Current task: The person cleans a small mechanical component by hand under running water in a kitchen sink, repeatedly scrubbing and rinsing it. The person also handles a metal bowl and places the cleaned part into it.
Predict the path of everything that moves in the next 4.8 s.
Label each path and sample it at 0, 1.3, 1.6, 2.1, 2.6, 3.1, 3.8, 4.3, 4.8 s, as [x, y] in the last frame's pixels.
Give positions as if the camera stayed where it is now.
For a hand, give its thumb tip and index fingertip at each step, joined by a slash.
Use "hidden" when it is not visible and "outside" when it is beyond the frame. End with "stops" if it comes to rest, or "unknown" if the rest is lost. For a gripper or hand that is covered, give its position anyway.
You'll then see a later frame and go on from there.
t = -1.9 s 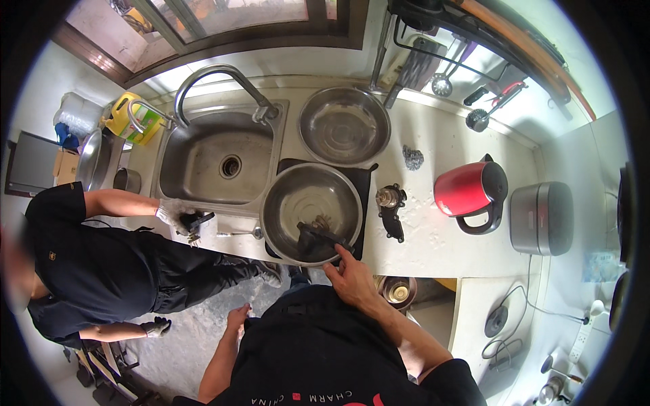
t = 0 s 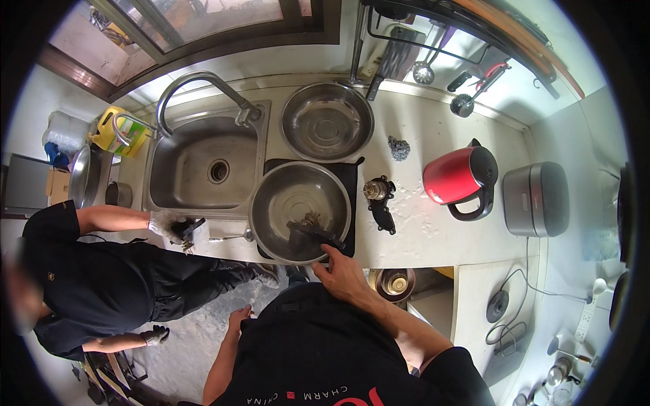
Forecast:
black thermostat housing with spring: [380, 201] [380, 201] [380, 201] [382, 196] [377, 176] [95, 232] stops
left hand: [247, 304]/[251, 312] [245, 321]/[250, 333] [253, 318]/[253, 329] [261, 302]/[258, 314] [321, 187]/[338, 185] [250, 251]/[253, 247] [265, 321]/[269, 330] [256, 285]/[261, 288] [258, 293]/[264, 297]
right hand: [315, 265]/[325, 248] [323, 284]/[328, 281] [325, 281]/[331, 279] [374, 219]/[380, 226] [381, 211]/[383, 210] [257, 226]/[256, 201] [231, 304]/[229, 288] [230, 306]/[228, 292] [235, 303]/[234, 291]

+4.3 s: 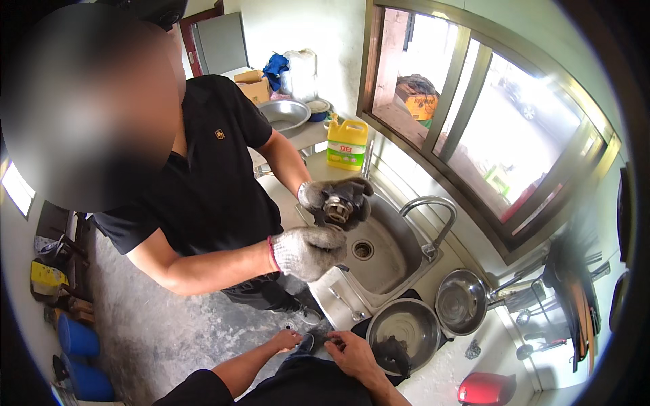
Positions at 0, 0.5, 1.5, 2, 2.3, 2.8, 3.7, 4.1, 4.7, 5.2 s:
round brass thermostat valve: hidden hidden [361, 313] [361, 313] [331, 315] [377, 304] [361, 314] [360, 318] [360, 310] [335, 324]
left hand: [302, 337]/[298, 341] [297, 342]/[294, 348] [314, 345]/[309, 346] [338, 344]/[334, 345] [336, 343]/[336, 342] [366, 340]/[364, 329] [357, 309]/[375, 300] [358, 314]/[374, 301] [357, 305]/[372, 296] [343, 277]/[347, 306]
right hand: [326, 346]/[331, 336] [331, 348]/[334, 339] [359, 360]/[365, 359] [369, 348]/[377, 331] [348, 326]/[349, 303] [393, 310]/[390, 293] [382, 321]/[379, 311] [381, 325]/[378, 314] [377, 315]/[375, 307] [349, 327]/[348, 320]

